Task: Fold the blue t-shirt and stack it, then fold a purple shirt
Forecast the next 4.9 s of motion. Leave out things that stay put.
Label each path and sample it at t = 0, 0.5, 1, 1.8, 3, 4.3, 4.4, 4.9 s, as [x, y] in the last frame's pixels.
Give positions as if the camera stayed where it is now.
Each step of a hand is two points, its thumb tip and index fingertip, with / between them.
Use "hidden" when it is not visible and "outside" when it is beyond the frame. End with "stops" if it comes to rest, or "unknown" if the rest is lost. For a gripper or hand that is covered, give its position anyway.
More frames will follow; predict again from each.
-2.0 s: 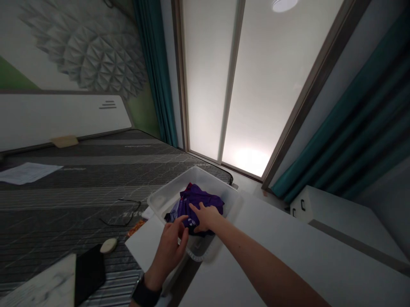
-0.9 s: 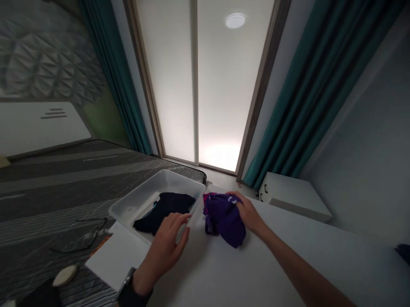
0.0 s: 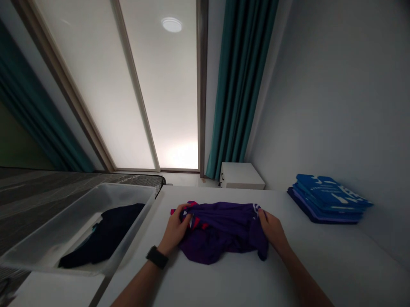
purple shirt with red-striped sleeve: [221, 230] [221, 228] [228, 227] [218, 236] [220, 220] [230, 219] [229, 220] [217, 224]
left hand: [191, 214]/[192, 206] [207, 237]/[212, 231] [202, 232]/[208, 229] [181, 206]/[180, 196] [181, 207]/[179, 204] [193, 208]/[197, 206] [187, 199]/[189, 196] [195, 207]/[196, 199]
right hand: [257, 210]/[255, 220] [231, 235]/[225, 220] [247, 224]/[238, 220] [249, 221]/[250, 207] [269, 213]/[267, 205] [263, 210]/[255, 208] [267, 206]/[259, 203] [255, 205]/[253, 199]

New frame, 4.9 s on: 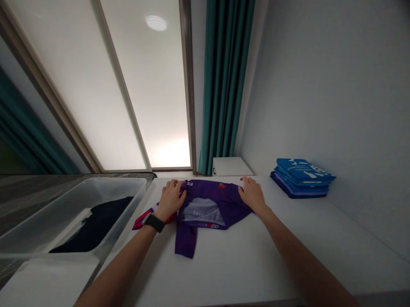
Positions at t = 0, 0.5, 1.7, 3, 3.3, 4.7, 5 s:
purple shirt with red-striped sleeve: [206, 205] [202, 203] [205, 201] [213, 158] [211, 176] [211, 167] [211, 181]
left hand: [185, 190]/[186, 184] [194, 241]/[189, 234] [180, 194]/[182, 195] [195, 146]/[199, 148] [196, 171]/[198, 176] [187, 164]/[188, 168] [186, 186]/[187, 189]
right hand: [240, 186]/[239, 181] [223, 227]/[223, 219] [234, 211]/[233, 215] [240, 134]/[237, 133] [235, 164]/[232, 166] unknown

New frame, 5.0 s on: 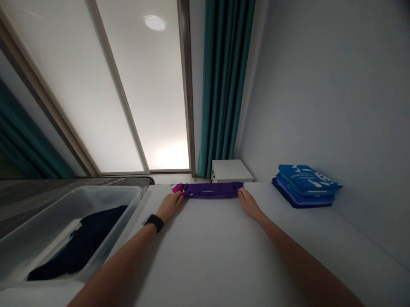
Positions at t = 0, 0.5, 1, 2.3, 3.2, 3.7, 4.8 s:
purple shirt with red-striped sleeve: [210, 190] [209, 207] [211, 212] [210, 225] [210, 225] [211, 226] [213, 223]
left hand: [183, 195]/[184, 198] [177, 238]/[176, 243] [191, 218]/[195, 204] [193, 222]/[193, 208] [180, 215]/[177, 203] [180, 216]/[175, 204] [166, 193]/[166, 199]
right hand: [238, 192]/[238, 196] [250, 230]/[248, 235] [233, 217]/[224, 211] [246, 223]/[246, 211] [257, 206]/[250, 199] [273, 203]/[268, 196] [256, 196]/[256, 200]

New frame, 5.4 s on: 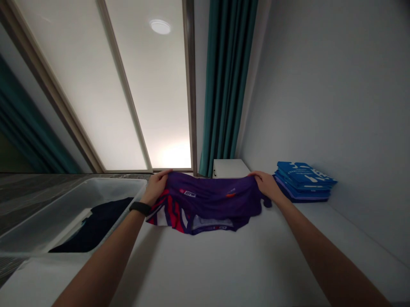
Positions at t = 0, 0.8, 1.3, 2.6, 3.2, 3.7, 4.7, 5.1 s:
purple shirt with red-striped sleeve: [210, 198] [212, 210] [212, 211] [211, 222] stops
left hand: [167, 178]/[173, 175] [178, 199]/[180, 189] [189, 201]/[189, 192] [187, 212]/[185, 200] [206, 190]/[205, 182] [177, 184]/[173, 178] unknown
right hand: [255, 179]/[248, 181] [245, 200]/[242, 193] [233, 202]/[231, 193] [234, 211]/[233, 200] [214, 191]/[215, 183] [242, 186]/[245, 181] [237, 184]/[241, 179] [238, 189]/[241, 182]

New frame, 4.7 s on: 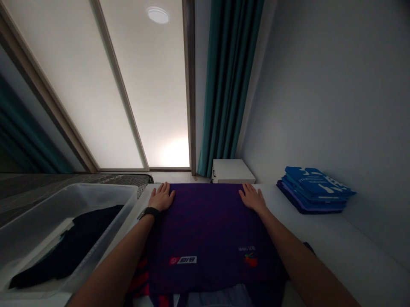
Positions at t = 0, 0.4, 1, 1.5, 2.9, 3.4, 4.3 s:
purple shirt with red-striped sleeve: [210, 239] [211, 239] [211, 230] [212, 226] [213, 236] [211, 227] [211, 231]
right hand: [240, 191]/[244, 184] [241, 197]/[244, 189] [228, 202]/[228, 193] [221, 216]/[221, 203] [228, 264]/[224, 238] [229, 255]/[225, 230] [248, 284]/[249, 295]

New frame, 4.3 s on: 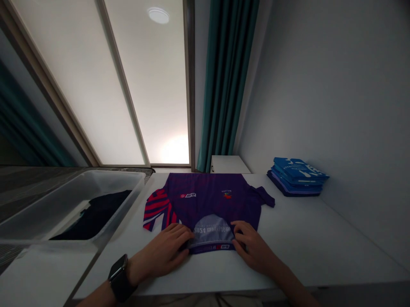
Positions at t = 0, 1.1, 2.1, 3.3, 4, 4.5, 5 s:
left hand: [185, 248]/[194, 243] [210, 216]/[211, 202] [216, 219]/[216, 203] [248, 201]/[250, 198] [254, 207]/[255, 199] [261, 215]/[256, 198] [264, 220]/[257, 199]
right hand: [235, 239]/[235, 248] [225, 213]/[223, 201] [247, 203]/[241, 194] [273, 185]/[272, 186] [279, 189]/[278, 187] [268, 201]/[268, 193] [279, 202]/[276, 195]

